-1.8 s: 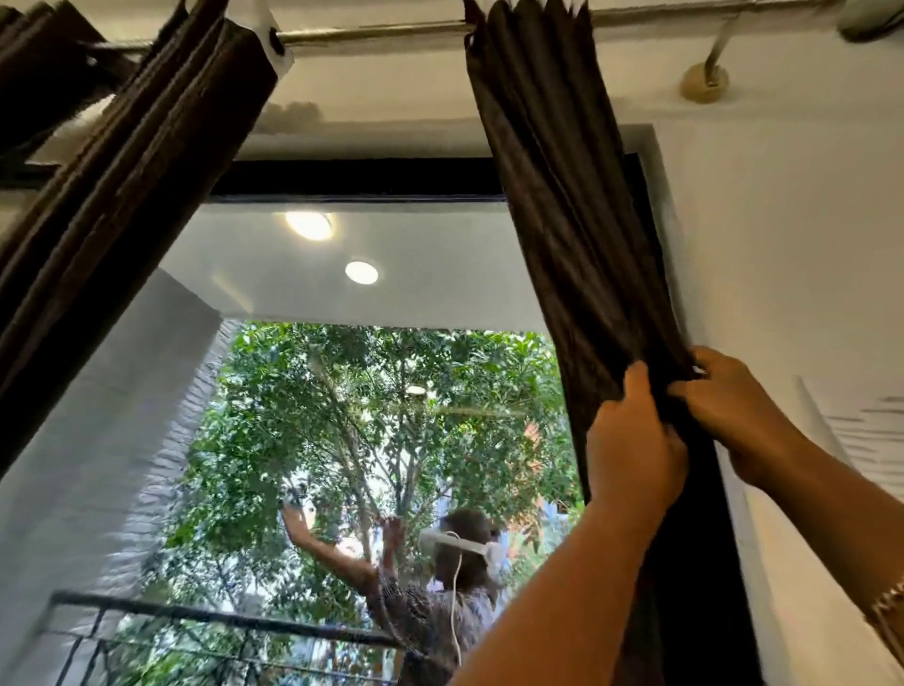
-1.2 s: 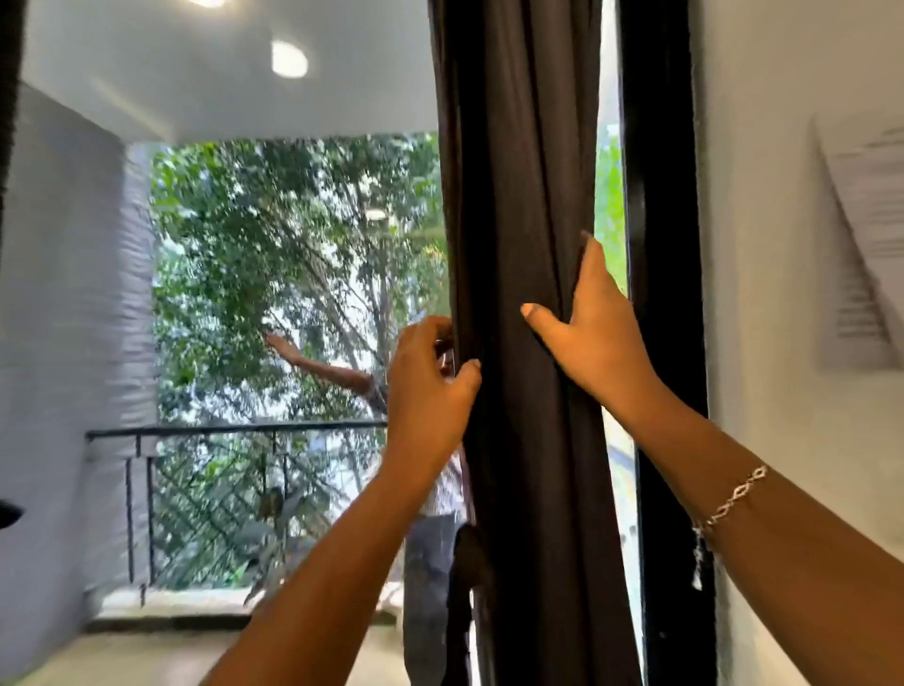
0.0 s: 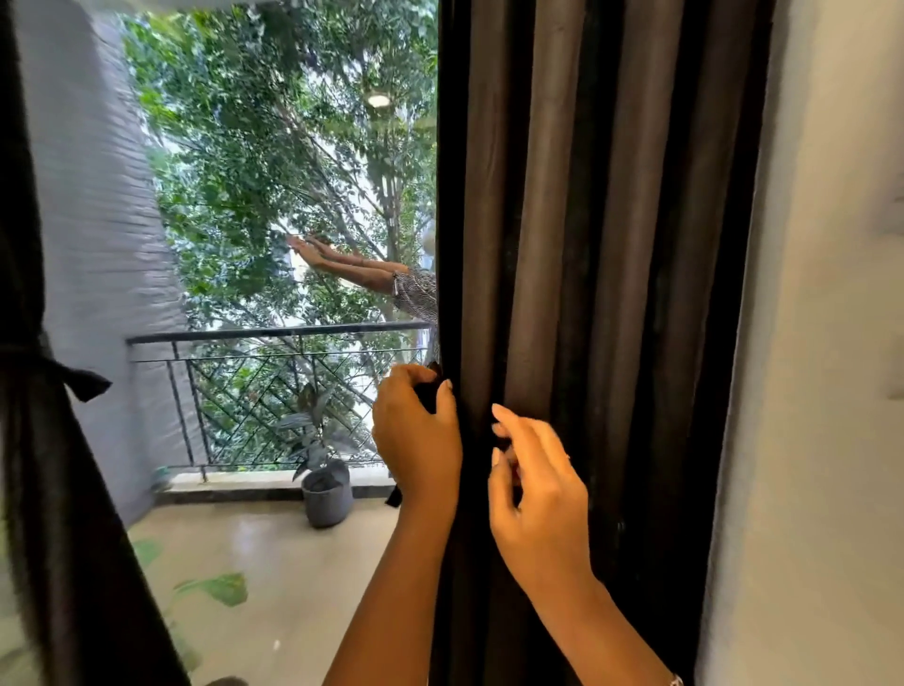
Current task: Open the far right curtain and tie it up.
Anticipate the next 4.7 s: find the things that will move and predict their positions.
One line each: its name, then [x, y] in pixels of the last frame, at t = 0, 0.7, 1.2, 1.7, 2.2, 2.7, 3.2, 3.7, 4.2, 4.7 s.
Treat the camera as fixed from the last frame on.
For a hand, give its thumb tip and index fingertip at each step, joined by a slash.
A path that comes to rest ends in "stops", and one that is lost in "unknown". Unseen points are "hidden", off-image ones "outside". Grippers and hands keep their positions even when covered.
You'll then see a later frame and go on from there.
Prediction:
dark brown curtain: [565, 375] [577, 394] [576, 401] [594, 392] [590, 387] [550, 383] [511, 368] [529, 371] [511, 379] [489, 362]
left hand: [439, 378]/[427, 372] [506, 380]/[512, 407] [468, 385]/[474, 390] [491, 392]/[502, 382] [499, 383]/[510, 415] [451, 376]/[449, 410] [436, 372]/[439, 398] [452, 383]/[456, 396] [435, 375]/[434, 380] [471, 379]/[478, 409]
right hand: [501, 446]/[494, 397] [490, 460]/[506, 390] [557, 424]/[614, 367] [509, 461]/[523, 378] [528, 442]/[547, 376] [591, 399]/[601, 359] [474, 449]/[471, 373] [476, 445]/[494, 379] [559, 408]/[578, 377] [464, 439]/[486, 377]

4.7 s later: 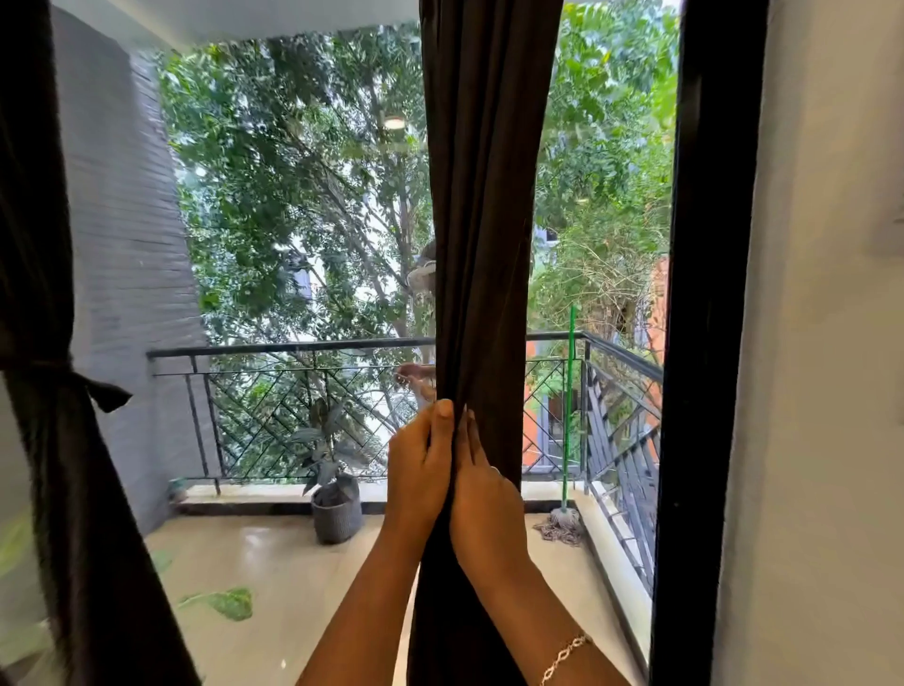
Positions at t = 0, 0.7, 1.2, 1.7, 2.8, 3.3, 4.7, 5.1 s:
dark brown curtain: [477, 382] [467, 385] [457, 390] [441, 384] [467, 379] [479, 370] [494, 354] [489, 348]
dark brown curtain tie strap: hidden [380, 525] hidden hidden [492, 466] [490, 460] [495, 417] [498, 415]
left hand: [457, 400]/[466, 429] [421, 418]/[435, 408] [427, 404]/[427, 401] [452, 416]/[448, 408] [465, 412]/[465, 420] [470, 380]/[460, 439] [491, 447]/[475, 420] [479, 430]/[481, 424]
right hand: [453, 459]/[475, 397] [499, 378]/[492, 366] [480, 461]/[489, 397] [476, 455]/[460, 411] [476, 432]/[471, 455] [472, 425]/[463, 443] [484, 374]/[495, 389] [466, 395]/[493, 391]

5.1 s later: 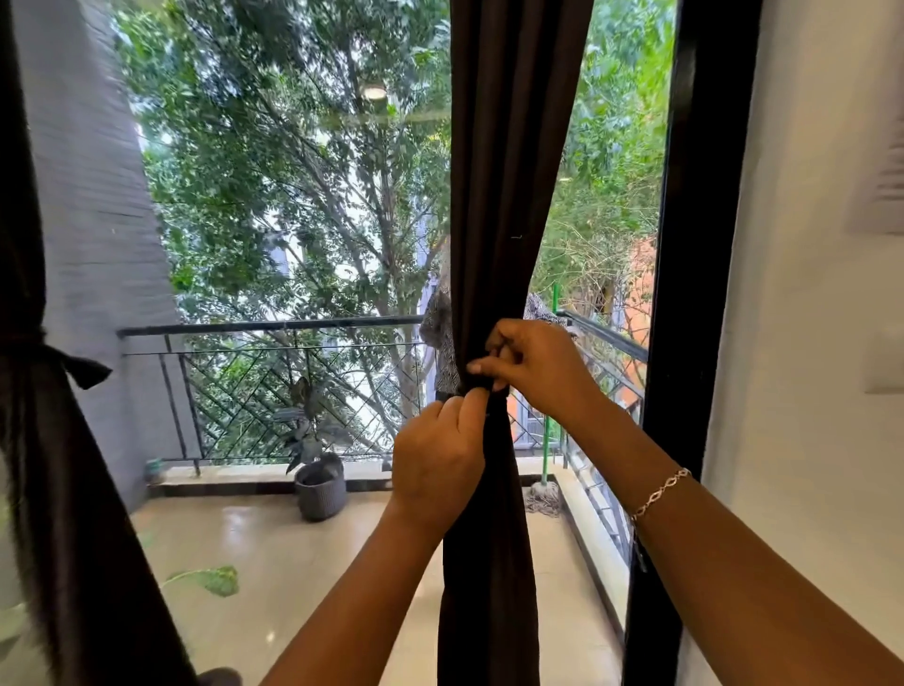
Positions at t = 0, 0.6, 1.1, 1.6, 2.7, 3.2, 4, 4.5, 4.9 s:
dark brown curtain: [484, 318] [478, 331] [485, 336] [482, 352] [489, 427] [510, 463] [549, 181] [567, 11] outside
dark brown curtain tie strap: [490, 386] [491, 396] [479, 427] [494, 425] [488, 393] [784, 373] stops
left hand: [474, 399]/[476, 393] [484, 398]/[483, 388] [491, 391]/[496, 381] [483, 411]/[497, 397] [463, 426]/[450, 423] [501, 575]/[493, 574] [594, 72]/outside outside outside
right hand: [461, 365]/[488, 361] [502, 343]/[489, 355] [456, 445]/[479, 430] [515, 418]/[495, 460] [557, 419]/[542, 450] [497, 523]/[518, 491] outside outside outside

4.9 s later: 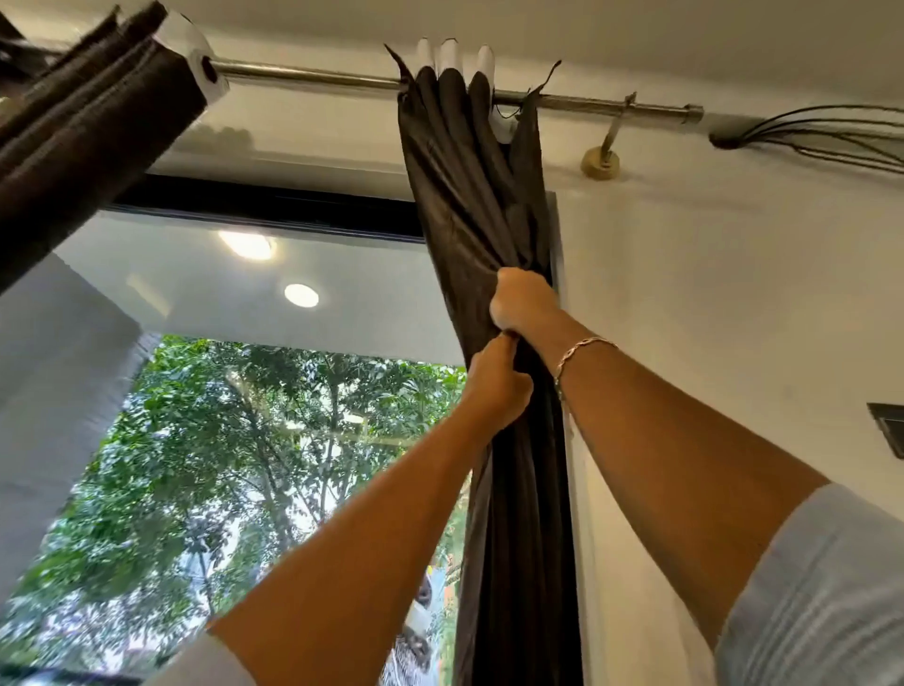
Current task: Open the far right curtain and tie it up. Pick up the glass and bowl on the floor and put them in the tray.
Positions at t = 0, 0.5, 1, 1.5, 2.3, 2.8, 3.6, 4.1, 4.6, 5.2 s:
dark brown curtain: [523, 438] [645, 501] [590, 585] outside outside outside outside outside hidden hidden
left hand: [509, 380]/[519, 343] [633, 421]/[636, 383] [626, 456]/[576, 388] [575, 628]/[516, 511] outside unknown
right hand: [503, 295]/[503, 285] [606, 328]/[602, 299] [557, 362]/[604, 304] [514, 504]/[573, 426] outside unknown

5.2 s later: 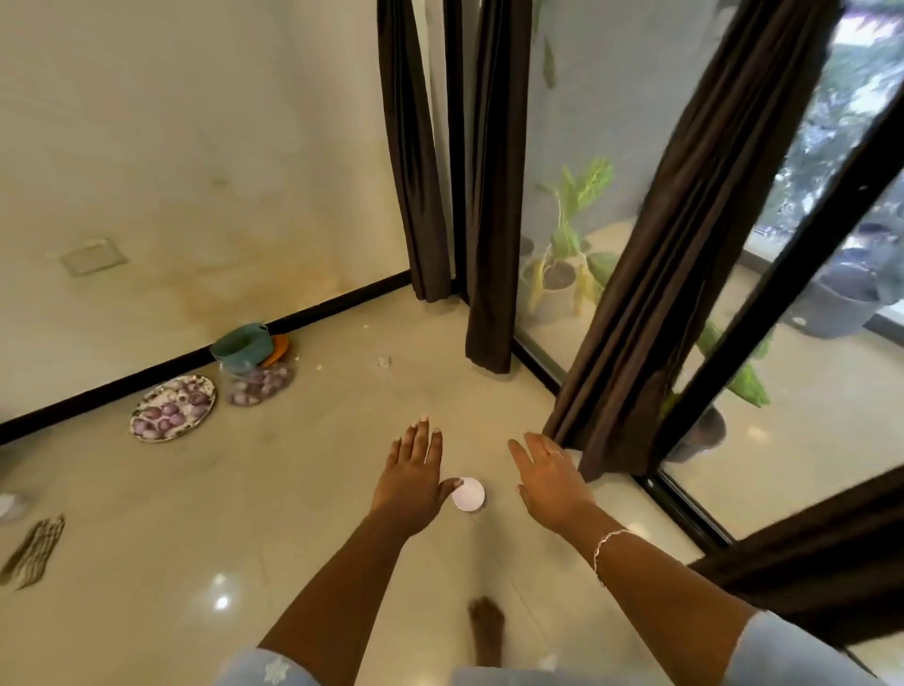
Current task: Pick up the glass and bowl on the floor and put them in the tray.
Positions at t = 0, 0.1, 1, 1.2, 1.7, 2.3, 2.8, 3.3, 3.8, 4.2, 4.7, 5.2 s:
clear cut-glass tumbler: [384, 362] [384, 362] [384, 362] [384, 362] [384, 362] [384, 362] [378, 366] [376, 338] [362, 175] [350, 73] [369, 67] [458, 133]
left hand: [458, 471]/[435, 422] [445, 431]/[426, 386] [316, 260]/[309, 239] [315, 255]/[308, 236] [334, 232]/[326, 223] [358, 303]/[348, 303] [368, 331]/[359, 335] [360, 308]/[355, 316] [347, 162]/[354, 166] [331, 57]/[338, 66] [342, 38]/[353, 59] [431, 92]/[434, 120]
right hand: [519, 478]/[512, 428] [504, 449]/[494, 400] [375, 275]/[369, 257] [368, 269]/[365, 251] [372, 242]/[370, 232] [379, 309]/[376, 300] [380, 357]/[373, 342] [374, 329]/[371, 315] [352, 169]/[353, 147] [335, 70]/[341, 35] [341, 63]/[365, 35] [416, 119]/[449, 95]

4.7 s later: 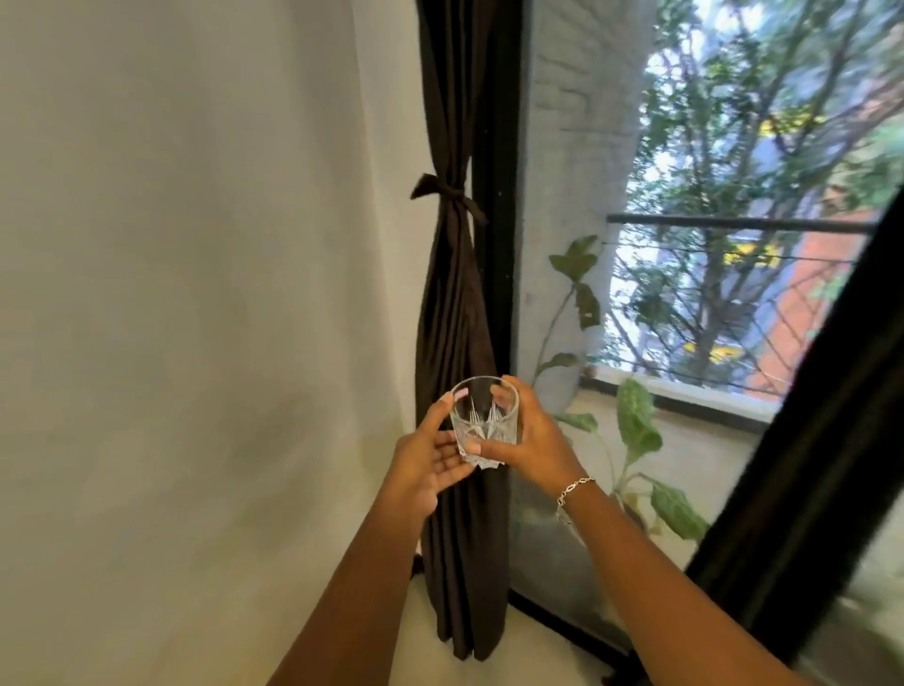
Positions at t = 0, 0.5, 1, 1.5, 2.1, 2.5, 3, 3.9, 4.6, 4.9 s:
clear cut-glass tumbler: [484, 420] outside hidden hidden hidden hidden hidden hidden hidden hidden
left hand: [455, 396]/[471, 424] outside unknown
right hand: [466, 449]/[493, 378] outside unknown

